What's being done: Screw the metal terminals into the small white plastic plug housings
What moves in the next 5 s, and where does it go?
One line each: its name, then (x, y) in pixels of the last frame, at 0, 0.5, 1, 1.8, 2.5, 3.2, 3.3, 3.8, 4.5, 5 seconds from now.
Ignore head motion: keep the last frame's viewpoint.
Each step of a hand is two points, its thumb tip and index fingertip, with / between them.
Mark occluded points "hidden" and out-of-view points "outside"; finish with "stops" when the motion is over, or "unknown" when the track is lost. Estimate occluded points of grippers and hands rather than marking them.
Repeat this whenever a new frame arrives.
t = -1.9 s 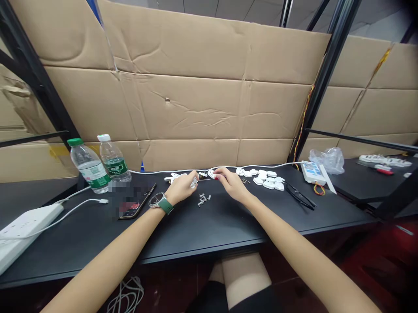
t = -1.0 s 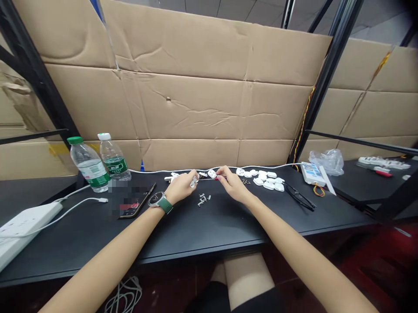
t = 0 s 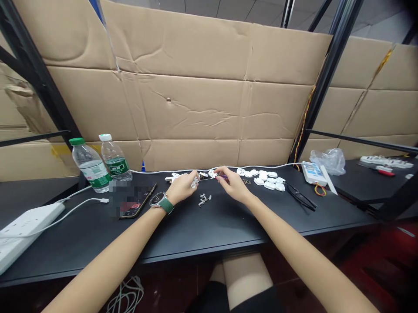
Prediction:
small red and purple screwdriver: (216, 177) (217, 177) (217, 177) (217, 178) (217, 174) (222, 190) (221, 192) (220, 194) (217, 178) (215, 175)
small white plug housing: (195, 182) (195, 181) (195, 182) (194, 183) (196, 182) (205, 188) (206, 189) (203, 186) (188, 185) (185, 182)
left hand: (196, 184)/(199, 180) (196, 184)/(199, 179) (196, 185)/(199, 180) (201, 185)/(200, 185) (206, 191)/(203, 178) (208, 199)/(213, 180) (208, 199)/(214, 177) (205, 195)/(209, 175) (192, 191)/(192, 184) (189, 187)/(190, 179)
right hand: (218, 177)/(214, 174) (220, 178)/(217, 173) (220, 177)/(218, 174) (220, 178)/(218, 175) (219, 176)/(215, 173) (209, 186)/(209, 184) (209, 186)/(209, 185) (211, 188)/(210, 190) (218, 181)/(212, 179) (212, 178)/(208, 170)

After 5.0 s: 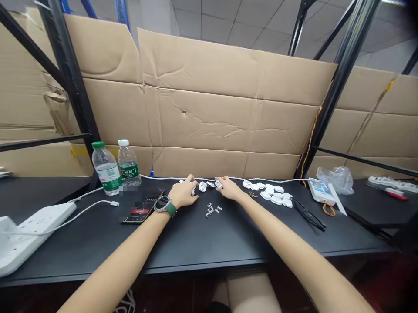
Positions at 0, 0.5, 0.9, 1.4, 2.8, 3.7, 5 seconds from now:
left hand: (197, 195)/(198, 187) (204, 191)/(206, 187) (206, 191)/(204, 182) (201, 194)/(202, 183) (200, 191)/(204, 188) stops
right hand: (218, 188)/(215, 179) (221, 185)/(219, 182) (222, 189)/(223, 186) (221, 184)/(216, 185) (221, 181)/(222, 194) (222, 181)/(216, 182) (224, 185)/(220, 184)

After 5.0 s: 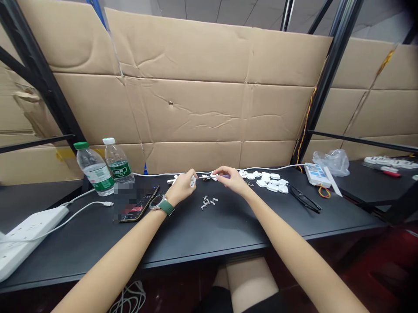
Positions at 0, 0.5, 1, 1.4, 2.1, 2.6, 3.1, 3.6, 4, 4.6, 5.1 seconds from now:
small white plug housing: (193, 181) (193, 181) (194, 181) (199, 191) (195, 183) stops
left hand: (194, 184)/(198, 180) (197, 183)/(198, 181) (201, 183)/(200, 183) (205, 196)/(205, 194) (204, 189)/(199, 183) (204, 189)/(200, 184) (204, 187)/(200, 183) (203, 188)/(200, 184) (202, 186)/(199, 183) stops
right hand: (217, 177)/(214, 176) (218, 177)/(214, 176) (219, 177)/(215, 177) (225, 169)/(222, 171) (218, 176)/(215, 176) (217, 178)/(214, 177) (216, 180)/(214, 178) (216, 181)/(213, 178) (212, 180)/(214, 178) (215, 175)/(217, 173) (215, 181)/(213, 180)

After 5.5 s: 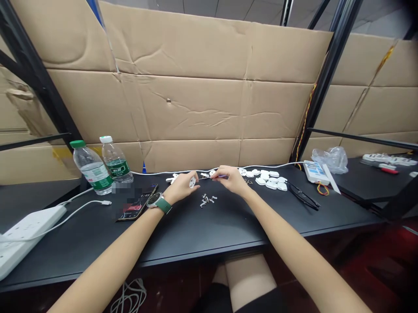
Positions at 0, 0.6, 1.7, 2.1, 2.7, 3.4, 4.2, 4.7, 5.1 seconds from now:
small red and purple screwdriver: (216, 177) (216, 175) (218, 178) (215, 197) (213, 196) (215, 196) (219, 198) (227, 185) (223, 188)
small white plug housing: (192, 183) (192, 182) (194, 183) (201, 184) (204, 187) (205, 187) (196, 185) (194, 185) (192, 184)
left hand: (199, 186)/(197, 182) (198, 186)/(197, 183) (201, 187)/(200, 183) (209, 190)/(211, 181) (209, 192)/(214, 180) (210, 193)/(213, 179) (201, 193)/(201, 182) (196, 191)/(197, 183) (192, 188)/(194, 180)
right hand: (214, 178)/(212, 180) (215, 176)/(213, 172) (221, 174)/(217, 169) (207, 181)/(209, 190) (207, 185)/(211, 190) (209, 186)/(213, 187) (210, 189)/(215, 194) (222, 177)/(218, 174) (222, 182)/(214, 174)

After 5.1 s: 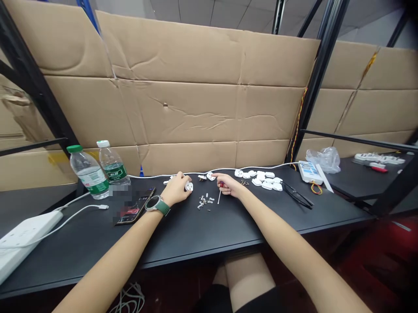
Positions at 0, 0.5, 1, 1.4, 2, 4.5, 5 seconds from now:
small white plug housing: (211, 176) (211, 176) (213, 184) (213, 183) (211, 186) (196, 185) (196, 186)
left hand: (190, 190)/(191, 182) (193, 189)/(200, 184) (196, 187)/(200, 183) (193, 189)/(201, 184) (197, 187)/(200, 182) stops
right hand: (218, 184)/(211, 176) (215, 181)/(217, 180) (218, 183)/(220, 182) (219, 183)/(217, 177) (213, 185)/(218, 184) unknown

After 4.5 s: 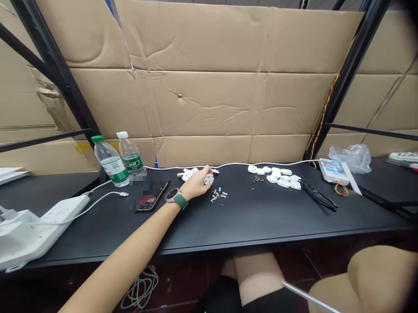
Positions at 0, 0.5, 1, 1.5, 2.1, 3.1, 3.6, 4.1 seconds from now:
left hand: (211, 182)/(213, 175) (212, 182)/(215, 174) (213, 184)/(214, 178) (219, 188)/(215, 182) (219, 188)/(213, 179) (219, 186)/(212, 178) (218, 185)/(211, 177) (196, 169)/(185, 171)

